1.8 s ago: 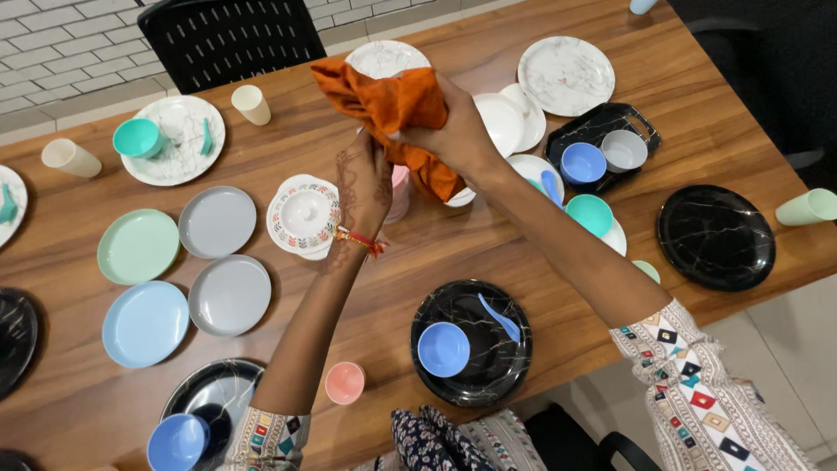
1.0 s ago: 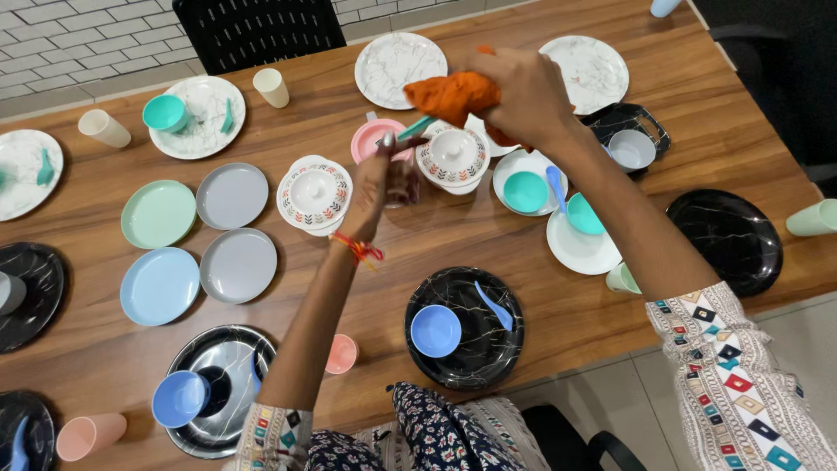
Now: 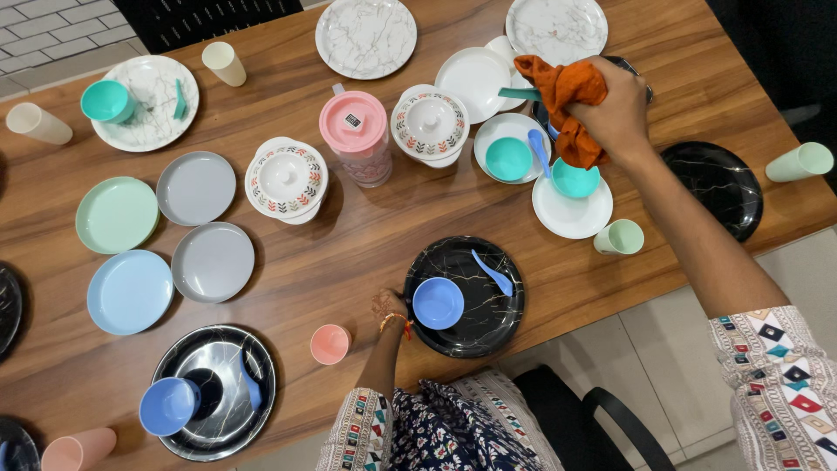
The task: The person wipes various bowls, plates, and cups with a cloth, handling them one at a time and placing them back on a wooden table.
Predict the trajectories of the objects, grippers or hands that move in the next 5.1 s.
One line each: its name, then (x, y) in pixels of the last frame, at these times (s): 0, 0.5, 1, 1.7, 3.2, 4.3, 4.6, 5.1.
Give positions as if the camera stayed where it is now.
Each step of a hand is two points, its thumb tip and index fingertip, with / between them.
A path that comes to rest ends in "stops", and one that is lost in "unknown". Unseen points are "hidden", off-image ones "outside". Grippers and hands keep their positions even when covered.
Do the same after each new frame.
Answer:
orange cloth: (565, 99) (548, 111) (464, 157) (448, 117) outside (500, 185) (487, 166) (455, 192)
teal soup spoon: (519, 94) (502, 110) (427, 168) (407, 151) (411, 22) (394, 23) stops
teal bowl: (507, 158) (507, 158) (507, 158) (507, 158) (507, 158) (507, 158) (513, 144) (423, 212)
left hand: (400, 292)/(398, 294) (406, 289)/(396, 289) (415, 186)/(414, 175) (355, 146)/(355, 150) (403, 195)/(402, 178) (406, 196)/(400, 172) (407, 202)/(401, 188) (379, 190)/(421, 187)
right hand: (566, 103)/(572, 78) (545, 114)/(549, 86) (479, 165)/(478, 142) (472, 114)/(431, 72) (419, 3)/outside (497, 182)/(493, 165) (488, 174)/(487, 150) (466, 206)/(448, 160)

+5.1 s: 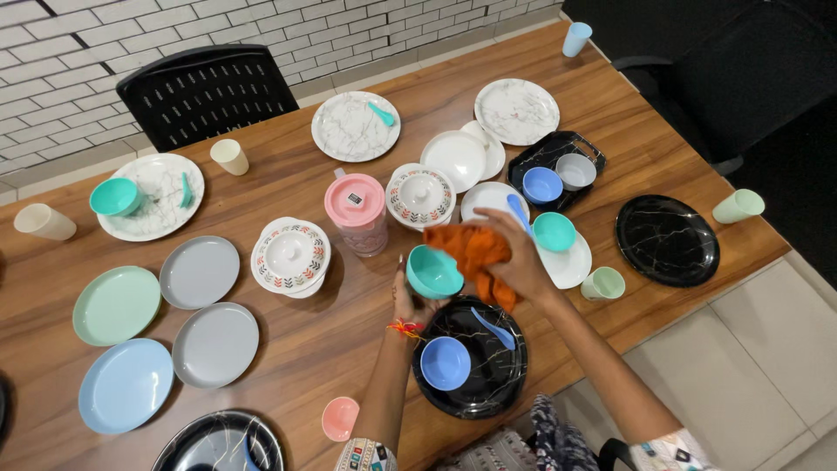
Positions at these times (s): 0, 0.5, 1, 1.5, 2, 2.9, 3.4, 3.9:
orange cloth: (473, 254) (421, 336) (475, 270) (573, 215) (566, 189) (574, 116) (561, 140) (552, 159)
teal bowl: (434, 271) (431, 291) (460, 237) (507, 215) (502, 201) (491, 197) (495, 196) (499, 214)
left hand: (396, 256)/(434, 249) (425, 282)/(442, 278) (463, 225)/(480, 226) (583, 176)/(576, 155) (548, 174)/(545, 156) (483, 157)/(493, 148) (512, 151)/(517, 168) (517, 165)/(503, 174)
right hand: (484, 266)/(465, 227) (419, 350)/(426, 321) (462, 277)/(474, 249) (573, 170)/(550, 178) (554, 186)/(545, 177) (571, 128)/(551, 127) (553, 143)/(548, 146) (547, 163)/(552, 145)

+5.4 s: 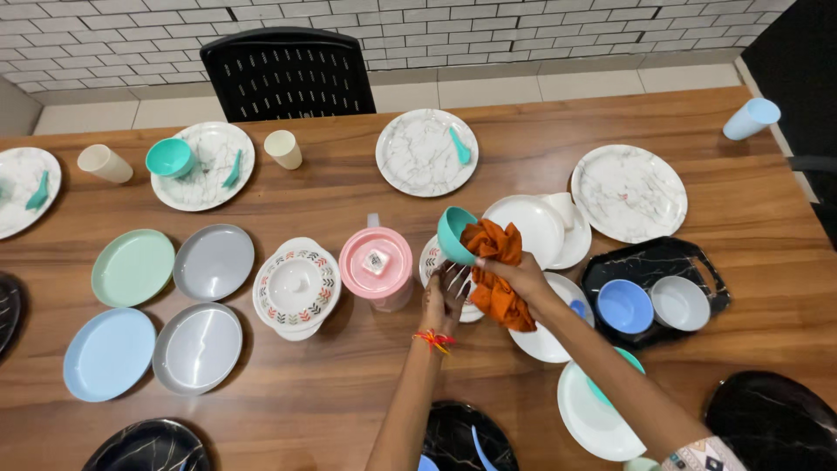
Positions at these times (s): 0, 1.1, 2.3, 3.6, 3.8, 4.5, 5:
orange cloth: (497, 268) (416, 163) (397, 147) (402, 141) (421, 150) (499, 161) (526, 159)
teal bowl: (458, 234) (408, 135) hidden (405, 141) stops
cream cup: (282, 149) (282, 149) (282, 149) (313, 129) (310, 135) (310, 131) (306, 142)
left hand: (436, 273)/(449, 265) (473, 251)/(463, 225) (317, 178)/(321, 168) (314, 145)/(330, 119) (310, 145)/(321, 121) (310, 141)/(319, 117) (337, 123)/(315, 94)
right hand: (480, 260)/(479, 250) (403, 161)/(416, 152) (385, 147)/(399, 143) (394, 141)/(401, 135) (414, 149)/(421, 141) (497, 148)/(506, 142) (525, 140)/(548, 133)

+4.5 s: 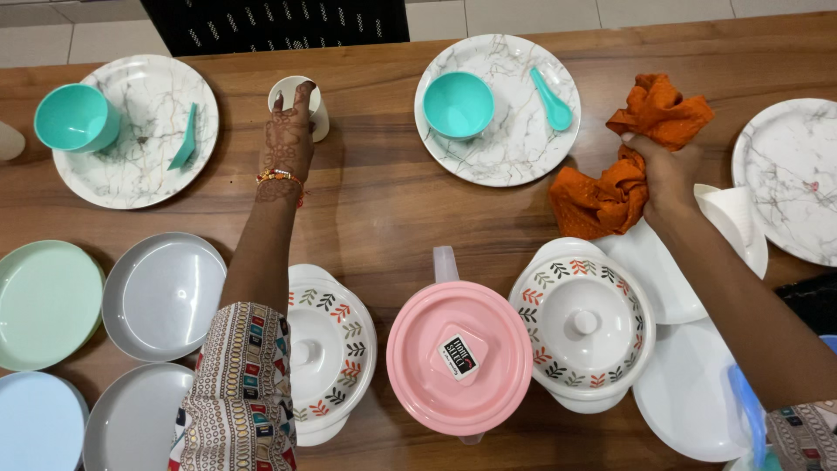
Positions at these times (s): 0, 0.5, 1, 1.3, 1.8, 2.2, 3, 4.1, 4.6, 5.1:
orange cloth: (628, 160) (688, 160) outside outside outside outside outside outside outside outside
cream cup: (299, 106) (278, 119) stops
left hand: (300, 124)/(313, 84) (348, 99)/(305, 45) outside/(827, 164) outside outside outside outside outside outside outside
right hand: (628, 137)/(642, 125) (703, 129)/(736, 111) outside outside outside outside outside outside outside outside

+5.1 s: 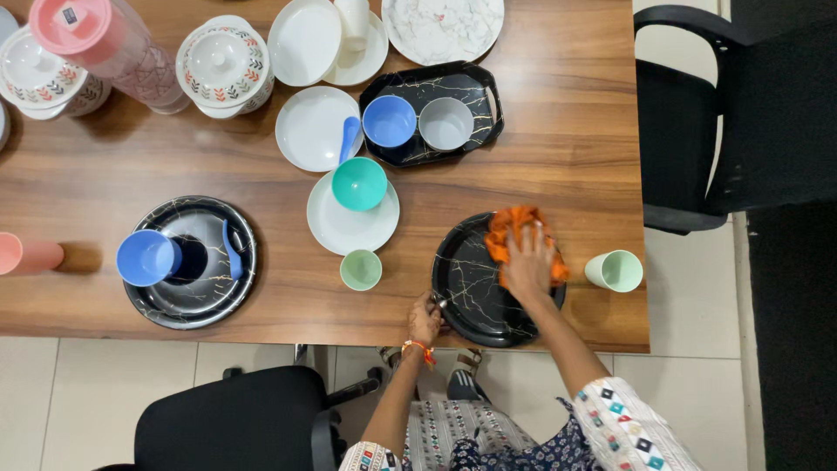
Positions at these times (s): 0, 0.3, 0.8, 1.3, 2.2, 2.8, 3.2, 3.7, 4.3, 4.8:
orange cloth: (519, 238) (480, 310) (578, 305) (558, 415) (536, 309) (519, 362) (557, 371) (545, 358) (603, 333) (530, 302)
black marbled plate: (497, 279) (496, 272) (501, 298) (467, 341) (573, 350) (493, 293) (499, 299) (496, 277) (496, 269) (493, 281)
left hand: (437, 308)/(443, 291) (437, 301)/(438, 289) (430, 322)/(435, 303) (432, 328)/(427, 310) (507, 371)/(536, 344) (513, 355)/(517, 318) (505, 355)/(533, 335) (487, 334)/(516, 322) (485, 329)/(512, 315) (385, 310)/(384, 283)
right hand: (503, 266)/(511, 230) (482, 341)/(472, 311) (574, 320)/(613, 271) (552, 409)/(540, 391) (520, 331)/(529, 291) (527, 329)/(515, 306) (550, 339)/(552, 329) (536, 328)/(550, 331) (604, 317)/(609, 314) (533, 293)/(532, 277)

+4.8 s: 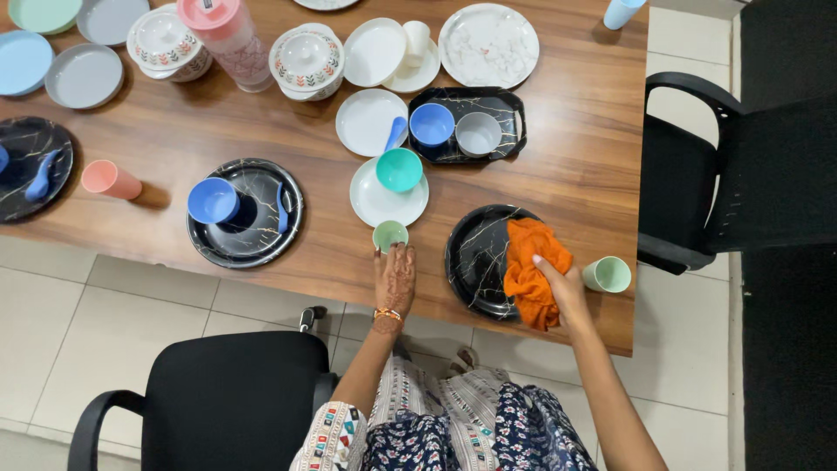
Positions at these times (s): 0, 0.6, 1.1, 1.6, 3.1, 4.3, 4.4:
orange cloth: (534, 270) (422, 262) (363, 273) (406, 224) (410, 224) (423, 210) (430, 195)
pale green cup: (390, 237) (411, 246) (335, 237) (344, 243) (352, 226) (363, 233) (363, 233)
left hand: (405, 270)/(408, 247) (402, 244)/(409, 235) (323, 257)/(333, 244) (327, 256)/(335, 249) (356, 234)/(357, 224) (386, 173)/(379, 176) (382, 170)/(375, 170)
right hand: (537, 259)/(538, 250) (406, 269)/(422, 237) (356, 254)/(357, 244) (408, 205)/(397, 208) (422, 235)/(414, 218) (440, 216)/(429, 198) (442, 200)/(436, 185)

